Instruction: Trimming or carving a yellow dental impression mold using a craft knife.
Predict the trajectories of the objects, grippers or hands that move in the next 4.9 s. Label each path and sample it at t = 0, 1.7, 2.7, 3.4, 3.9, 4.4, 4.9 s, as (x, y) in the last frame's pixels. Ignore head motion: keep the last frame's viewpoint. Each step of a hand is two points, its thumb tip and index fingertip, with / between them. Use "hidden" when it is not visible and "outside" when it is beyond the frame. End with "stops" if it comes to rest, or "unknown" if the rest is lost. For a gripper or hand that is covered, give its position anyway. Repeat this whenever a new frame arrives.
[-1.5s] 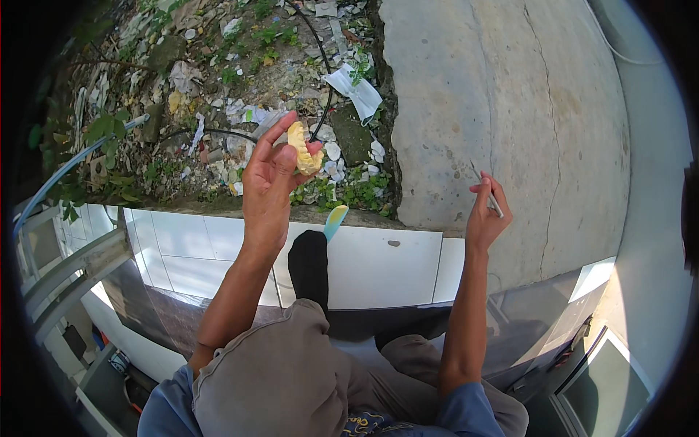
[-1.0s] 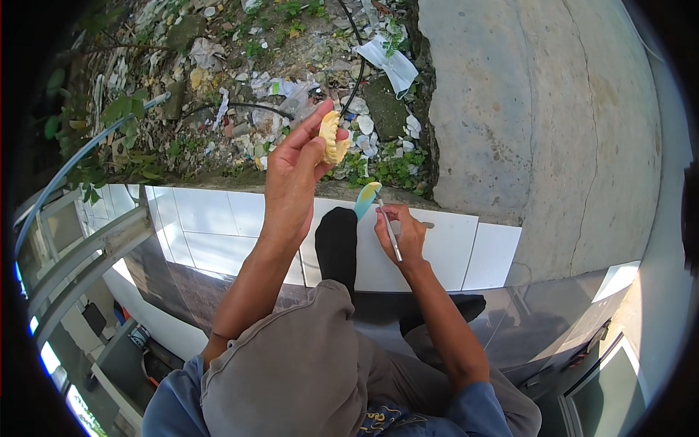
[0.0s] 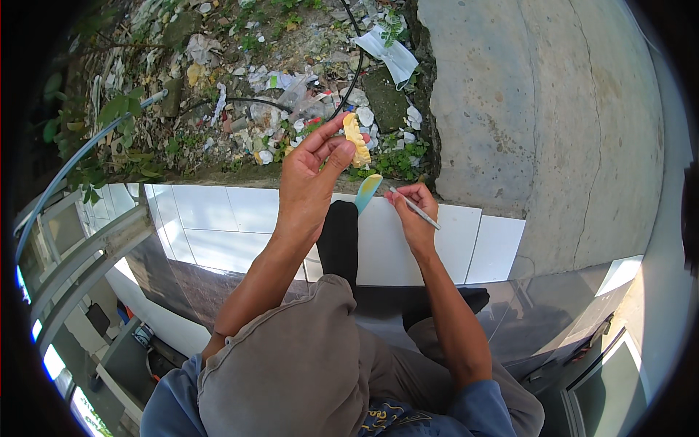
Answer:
yellow dental mold: (356, 140) (356, 139) (350, 132) (416, 224) (422, 234) stops
silver craft knife: (415, 208) (409, 205) (432, 206) (493, 325) (487, 327) stops
left hand: (351, 143)/(346, 118) (352, 141)/(349, 118) (350, 139)/(341, 101) (411, 273)/(414, 154) (417, 296)/(420, 174) (415, 293)/(426, 179) (415, 288)/(426, 178)
right hand: (396, 195)/(399, 192) (393, 195)/(395, 192) (411, 194)/(412, 187) (470, 309)/(495, 270) (455, 287)/(487, 266) (455, 288)/(486, 275) (452, 291)/(481, 274)

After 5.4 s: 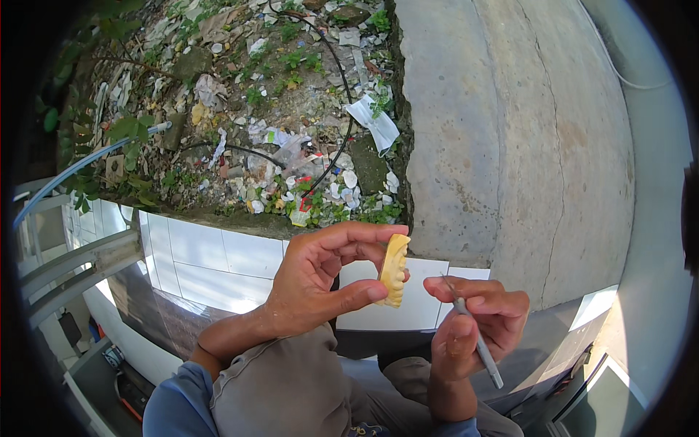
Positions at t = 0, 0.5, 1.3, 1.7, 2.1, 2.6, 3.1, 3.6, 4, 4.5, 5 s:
yellow dental mold: (394, 270) (336, 194) (324, 196) (366, 247) (383, 303) (380, 309) (377, 308) (378, 306) (379, 305) (379, 305) (389, 291)
silver craft knife: (475, 334) (439, 258) (373, 271) (428, 263) (457, 356) (441, 363) (437, 363) (440, 360) (465, 346) (438, 337) (463, 307)
left hand: (387, 297)/(392, 227) (315, 177)/(353, 158) (303, 187)/(323, 162) (344, 227)/(374, 208) (372, 286)/(410, 276) (368, 295)/(399, 287) (365, 292)/(396, 288) (364, 289)/(395, 286) (367, 293)/(398, 283) (369, 294)/(398, 280) (376, 291)/(402, 260)
right hand: (455, 326)/(478, 298) (422, 240)/(428, 231) (359, 257)/(360, 252) (416, 250)/(411, 245) (426, 349)/(459, 326) (415, 332)/(433, 337) (409, 345)/(432, 336) (410, 344)/(434, 330) (439, 332)/(448, 320) (408, 316)/(394, 307) (452, 293)/(462, 265)

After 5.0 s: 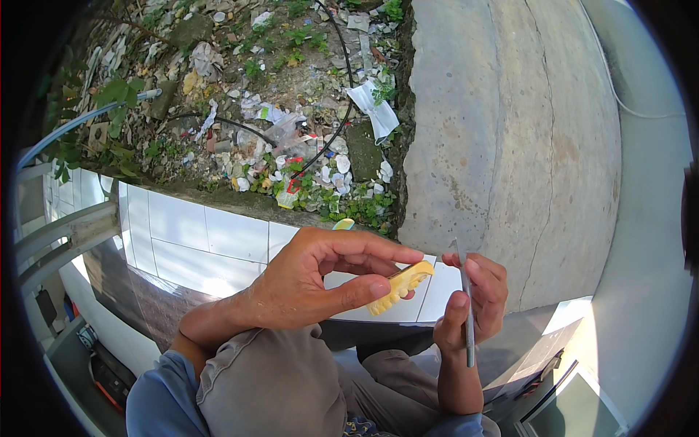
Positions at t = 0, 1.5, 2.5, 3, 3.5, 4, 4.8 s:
yellow dental mold: (401, 285) (402, 286) (292, 232) (297, 257) (288, 266) (300, 250) (326, 321)
silver craft knife: (467, 304) (471, 336) (389, 278) (366, 263) (364, 261) (365, 261) (399, 361)
left hand: (390, 284)/(414, 254) (399, 308)/(412, 243) (294, 243)/(289, 216) (299, 271)/(302, 249) (289, 280)/(296, 254) (297, 262)/(301, 234) (304, 339)/(334, 292)
right hand: (457, 290)/(468, 263) (448, 317)/(466, 300) (379, 260)/(382, 257) (357, 245)/(362, 239) (353, 243)/(359, 237) (352, 245)/(357, 240) (361, 342)/(380, 337)

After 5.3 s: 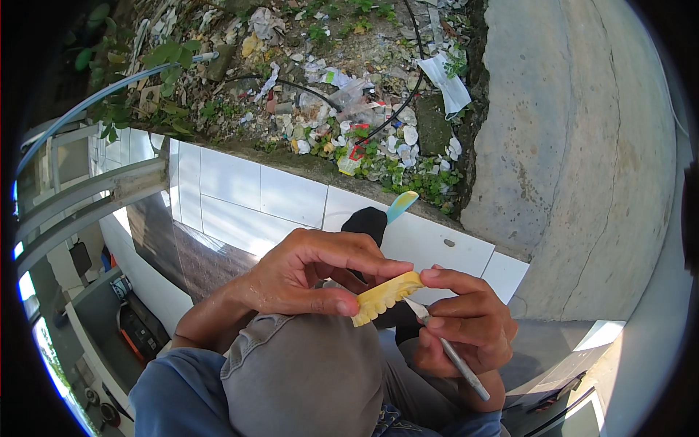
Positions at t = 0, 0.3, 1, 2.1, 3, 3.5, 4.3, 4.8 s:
silver craft knife: (449, 350) (450, 346) (457, 343) (455, 325) (456, 345) (450, 345) (460, 344) (461, 331)
left hand: (358, 317)/(398, 264) (363, 314)/(401, 265) (367, 307)/(401, 260) (364, 311)/(401, 263) (363, 316)/(400, 263) (363, 321)/(401, 265) (366, 316)/(401, 263) (367, 306)/(401, 257)
right hand: (414, 321)/(433, 317) (417, 319)/(436, 315) (421, 317)/(444, 314) (416, 306)/(418, 293) (428, 319)/(447, 313) (421, 318)/(434, 310) (429, 320)/(440, 312) (431, 308)/(429, 290)

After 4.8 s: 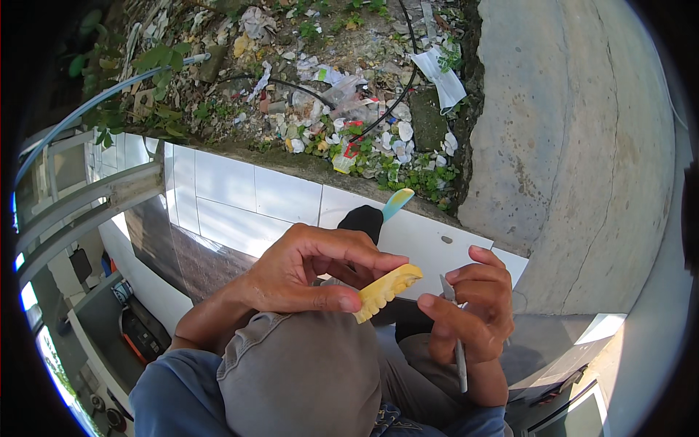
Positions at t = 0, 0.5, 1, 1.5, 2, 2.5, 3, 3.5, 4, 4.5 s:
yellow dental mold: (387, 291) (343, 196) (344, 235) (349, 252) (359, 244) (363, 242) (367, 229) (397, 267) (378, 287) (374, 286)
silver craft knife: (457, 333) (373, 252) (437, 256) (424, 231) (423, 229) (421, 228) (432, 232) (473, 310) (444, 331) (431, 333)
left hand: (359, 311)/(394, 259) (343, 215)/(341, 178) (341, 258)/(358, 233) (345, 258)/(354, 233) (357, 239)/(363, 227) (359, 243)/(367, 224) (361, 243)/(369, 210) (375, 290)/(402, 239) (351, 309)/(384, 260) (344, 312)/(382, 264)
right hand: (426, 310)/(422, 293) (365, 250)/(360, 224) (428, 235)/(430, 228) (413, 211)/(417, 209) (410, 210)/(415, 208) (409, 210)/(413, 208) (416, 212)/(419, 210) (453, 296)/(475, 276) (421, 313)/(434, 298) (407, 316)/(423, 306)

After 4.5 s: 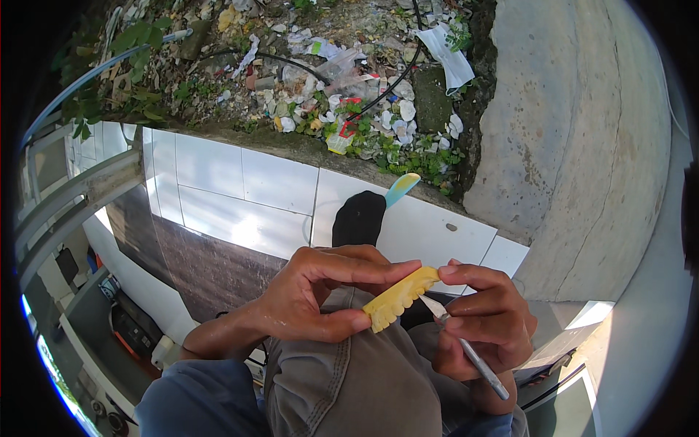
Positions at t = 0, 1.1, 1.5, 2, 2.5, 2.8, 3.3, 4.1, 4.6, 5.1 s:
yellow dental mold: (400, 297) (393, 292) (391, 291) (389, 287) (388, 286) (381, 267) (363, 222) (406, 226) (404, 249) (383, 240)
silver craft knife: (465, 347) (463, 342) (461, 339) (465, 335) (463, 331) (494, 305) (437, 245) (485, 223) (482, 227) (486, 222)
right hand: (438, 330)/(456, 320) (435, 327)/(453, 315) (434, 317)/(454, 312) (430, 319)/(449, 309) (436, 300)/(448, 298) (469, 281)/(484, 269) (435, 234)/(439, 229) (458, 211)/(457, 195) (440, 229)/(442, 215) (457, 206)/(455, 196)

